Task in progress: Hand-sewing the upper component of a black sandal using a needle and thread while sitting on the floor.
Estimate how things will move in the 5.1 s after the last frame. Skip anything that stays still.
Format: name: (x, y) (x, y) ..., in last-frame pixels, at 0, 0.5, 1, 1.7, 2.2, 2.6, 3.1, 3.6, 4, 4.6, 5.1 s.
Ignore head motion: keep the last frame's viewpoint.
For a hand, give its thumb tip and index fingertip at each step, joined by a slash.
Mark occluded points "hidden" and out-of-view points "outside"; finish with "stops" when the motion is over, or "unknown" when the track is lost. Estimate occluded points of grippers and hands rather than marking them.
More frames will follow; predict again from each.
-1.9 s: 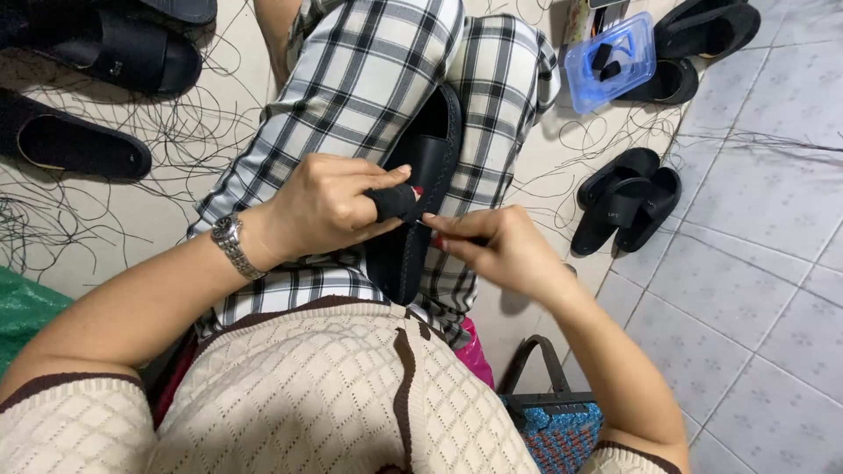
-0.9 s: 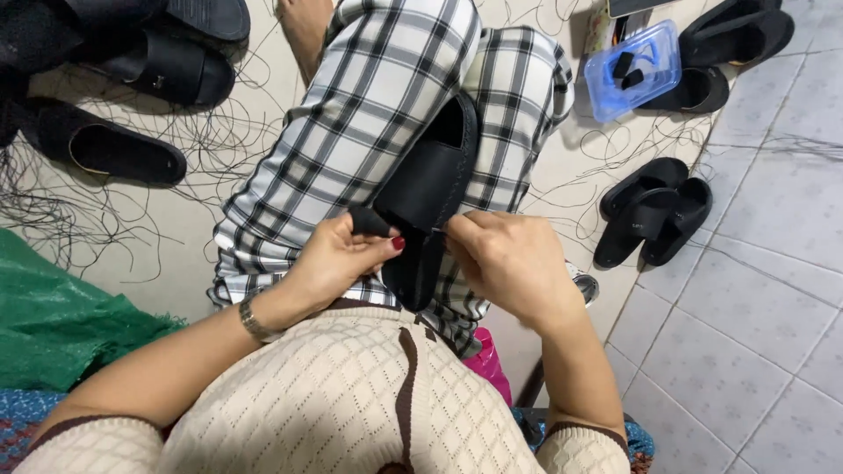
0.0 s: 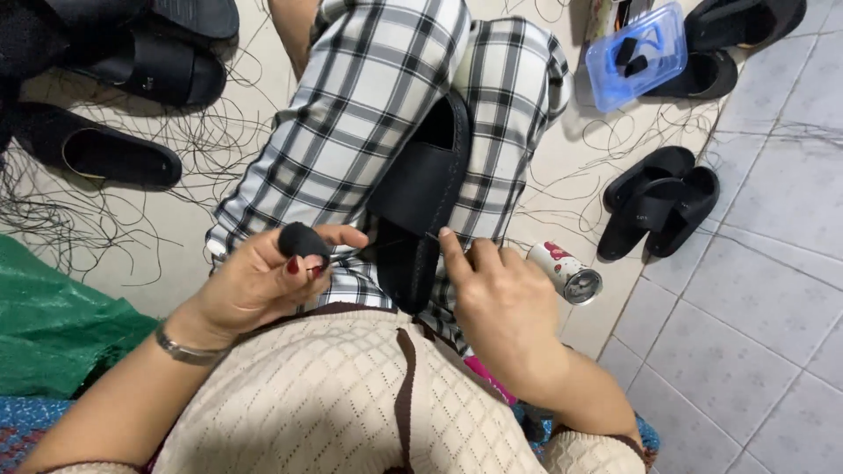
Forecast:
wooden-handled sewing awl: (454, 248) (444, 236) (481, 277) (486, 278) (681, 322) (790, 347) (467, 271) (476, 266) (473, 248) (471, 249) (466, 239)
black sewing thread: (365, 233) (367, 233) (369, 234) (380, 240) (364, 237) (582, 277) hidden hidden hidden hidden hidden
left hand: (311, 261)/(325, 261) (379, 239)/(374, 218) (335, 242)/(337, 217) (349, 254)/(347, 226) (341, 254)/(336, 230) (257, 207)/(250, 201) (382, 302)/(420, 247) (288, 296)/(295, 304) (397, 260)/(354, 223) (425, 264)/(419, 194) (421, 265)/(417, 185)
right hand: (471, 265)/(446, 232) (446, 239)/(447, 235) (451, 272)/(458, 242) (482, 275)/(475, 242) (481, 247)/(475, 232) outside/(841, 366) (448, 274)/(454, 231) (449, 252)/(450, 256) (470, 257)/(448, 221) (474, 271)/(453, 212) (479, 267)/(447, 226)

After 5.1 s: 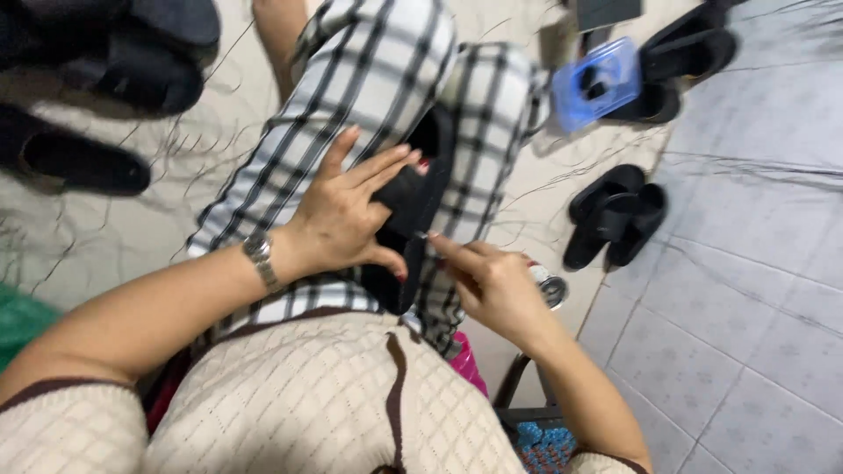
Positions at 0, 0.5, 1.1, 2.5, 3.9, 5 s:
black slide sandal: (415, 207) (412, 217) (433, 176) (415, 211) stops
wooden-handled sewing awl: (450, 250) (445, 249) (484, 214) (440, 259) hidden (467, 268)
black sewing thread: hidden hidden hidden hidden (590, 277) (370, 218)
left hand: (406, 275)/(403, 197) (407, 274)/(419, 168) (412, 298)/(373, 256) (367, 270)/(368, 259) (149, 195)/(140, 175) (340, 237)/(329, 235)
right hand: (462, 277)/(433, 238) (433, 257)/(424, 237) (487, 217)/(480, 207) (449, 266)/(427, 248) (777, 301)/(773, 349) (447, 259)/(447, 243)

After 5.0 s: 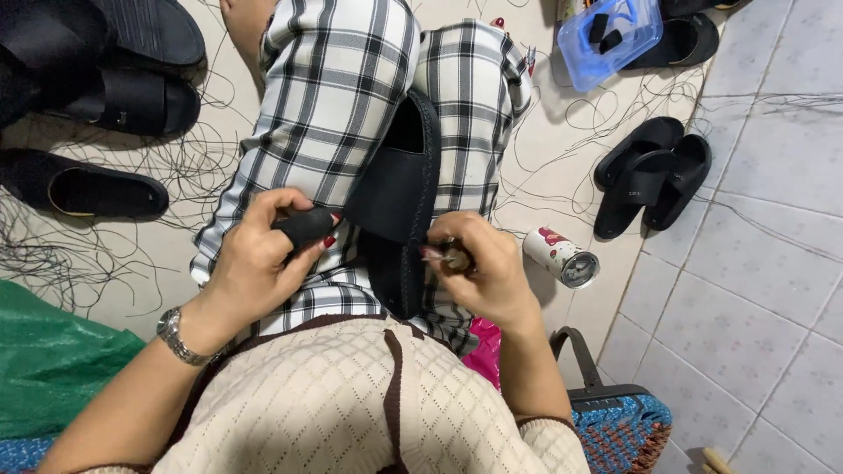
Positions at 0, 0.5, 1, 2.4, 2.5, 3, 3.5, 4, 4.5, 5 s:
wooden-handled sewing awl: (453, 258) (438, 262) (440, 268) (438, 260) (467, 253) (485, 259) (446, 263) (445, 264) (481, 278) (696, 251)
black sewing thread: (348, 217) (349, 219) (346, 219) (347, 219) (347, 220) (348, 221) (350, 222) (348, 222) (349, 221) (572, 220)
left hand: (322, 241)/(311, 239) (320, 236)/(312, 237) (322, 232)/(309, 239) (323, 227)/(308, 238) (324, 227)/(308, 240) (326, 226)/(307, 240) (326, 226)/(307, 239) (325, 228)/(308, 238) (326, 225)/(307, 241) (316, 255)/(300, 259)
right hand: (432, 251)/(428, 235) (429, 246)/(423, 232) (424, 250)/(419, 238) (417, 259)/(420, 255) (438, 242)/(436, 241) (449, 247)/(460, 234) (430, 253)/(426, 242) (419, 252)/(420, 253) (440, 273)/(441, 270) (698, 241)/(720, 212)

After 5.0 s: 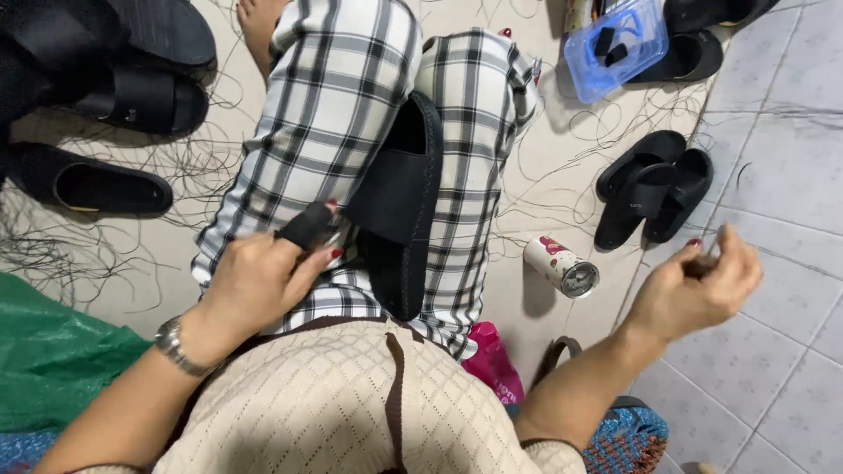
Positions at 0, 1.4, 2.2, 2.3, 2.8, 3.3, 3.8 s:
wooden-handled sewing awl: (702, 261) (457, 242) (443, 237) (441, 235) (445, 238) (442, 242) (437, 222)
left hand: (324, 252)/(308, 255) (391, 267)/(390, 153) (412, 252)/(383, 200) (410, 256)/(388, 191) (411, 267)/(398, 184) (368, 269)/(364, 232) (371, 243)/(371, 221)
right hand: (704, 251)/(727, 222) (458, 256)/(423, 222) (458, 256)/(426, 213) (447, 248)/(424, 228) (444, 256)/(428, 235) (457, 266)/(437, 232) (446, 229)/(434, 230)

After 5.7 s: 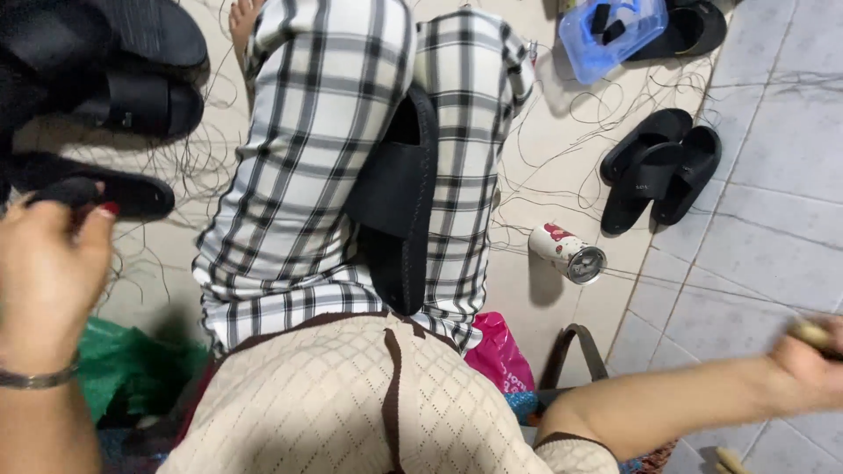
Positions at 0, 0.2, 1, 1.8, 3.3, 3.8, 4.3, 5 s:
black slide sandal: (395, 198) (395, 198) (395, 198) (403, 193) (410, 180) (381, 180) (402, 190) (401, 185)
wooden-handled sewing awl: hidden hidden (456, 258) (463, 244) (472, 211) (441, 216) (450, 224) (461, 234)
left hand: (114, 217)/(101, 196) (294, 246)/(287, 242) (314, 311)/(296, 324) (408, 259)/(373, 193) (381, 303)/(357, 266) (392, 281)/(350, 177) (409, 256)/(379, 234) (388, 258)/(395, 176)

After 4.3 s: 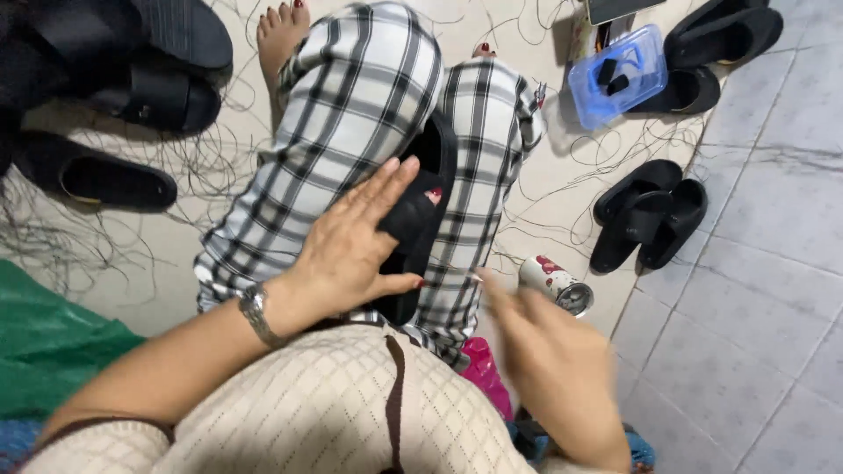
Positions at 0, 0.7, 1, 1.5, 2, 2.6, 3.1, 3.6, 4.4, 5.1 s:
wooden-handled sewing awl: (459, 255) (468, 265) (462, 265) (439, 248) (497, 279) (453, 264) (526, 306) (508, 315) (505, 292) (502, 274)
black sewing thread: hidden hidden hidden hidden hidden hidden (452, 278) (459, 271) (603, 276) (456, 246)
left hand: (416, 282)/(390, 259) (397, 282)/(412, 206) (399, 283)/(400, 224) (394, 280)/(401, 203) (361, 279)/(363, 254) (364, 284)/(365, 261) (358, 280)/(362, 264) (335, 276)/(338, 248) (263, 245)/(261, 241) (366, 293)/(322, 293)
right hand: (508, 314)/(495, 265) (468, 282)/(442, 234) (465, 279)/(440, 236) (441, 259)/(426, 233) (408, 324)/(430, 277) (449, 267)/(440, 255) (528, 324)/(507, 282) (479, 327)/(473, 324) unknown

